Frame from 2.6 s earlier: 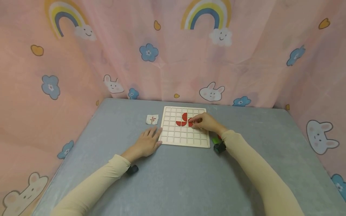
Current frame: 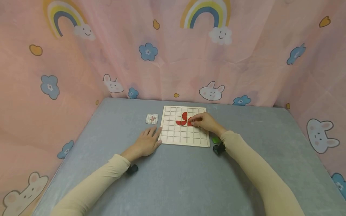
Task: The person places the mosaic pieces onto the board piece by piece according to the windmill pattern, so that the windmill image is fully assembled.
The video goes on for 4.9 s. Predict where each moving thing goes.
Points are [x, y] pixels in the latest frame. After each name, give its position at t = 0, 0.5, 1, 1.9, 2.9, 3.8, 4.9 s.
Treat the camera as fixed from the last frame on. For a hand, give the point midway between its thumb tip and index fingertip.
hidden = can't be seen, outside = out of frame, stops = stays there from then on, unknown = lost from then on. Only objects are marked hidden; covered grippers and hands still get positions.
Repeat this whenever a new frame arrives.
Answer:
right hand: [195, 122] [205, 118] [222, 129] [223, 136] [221, 135] [222, 136] [222, 130]

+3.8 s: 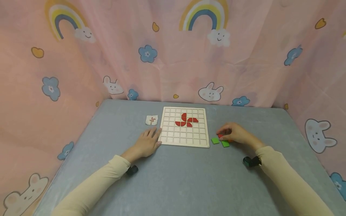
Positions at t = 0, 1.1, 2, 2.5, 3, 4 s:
red quarter-circle mosaic piece: [220, 135] [219, 133] [210, 130] [207, 131] [203, 132] [190, 129]
right hand: [222, 136] [221, 130] [212, 126] [209, 128] [206, 130] [194, 126]

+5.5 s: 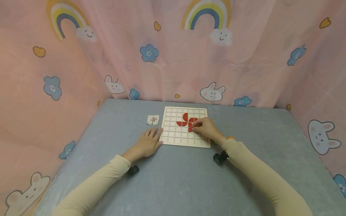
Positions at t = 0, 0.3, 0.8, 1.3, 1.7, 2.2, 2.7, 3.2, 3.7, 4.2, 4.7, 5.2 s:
green square mosaic piece: [216, 141] [216, 141] [216, 141] [216, 141] [216, 141] [216, 141] [217, 141] [216, 138] [205, 130] [190, 128] [187, 128] [185, 128]
right hand: [196, 129] [196, 129] [196, 129] [206, 121] [220, 129] [222, 140] [222, 141] [222, 138] [211, 130] [197, 128] [193, 128] [192, 128]

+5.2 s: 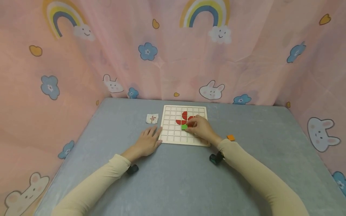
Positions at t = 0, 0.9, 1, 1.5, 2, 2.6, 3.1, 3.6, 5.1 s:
right hand: [191, 127] [190, 128] [190, 128] [190, 128] [195, 127] [221, 130] [234, 134] [235, 137] [235, 137]

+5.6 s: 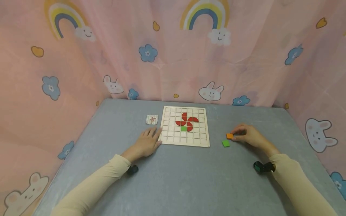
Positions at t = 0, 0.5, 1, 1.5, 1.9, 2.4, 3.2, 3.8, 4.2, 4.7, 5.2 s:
orange square mosaic piece: [230, 136] [220, 131] [198, 132] [188, 133] [185, 133] stops
right hand: [235, 135] [225, 131] [205, 132] [193, 133] [191, 133] [191, 133] [190, 133] [196, 133] [212, 133] [229, 138] [229, 142]

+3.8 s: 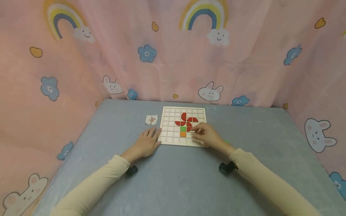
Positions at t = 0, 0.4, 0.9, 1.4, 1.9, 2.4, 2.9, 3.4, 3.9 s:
right hand: [196, 134] [212, 133] [228, 138] stops

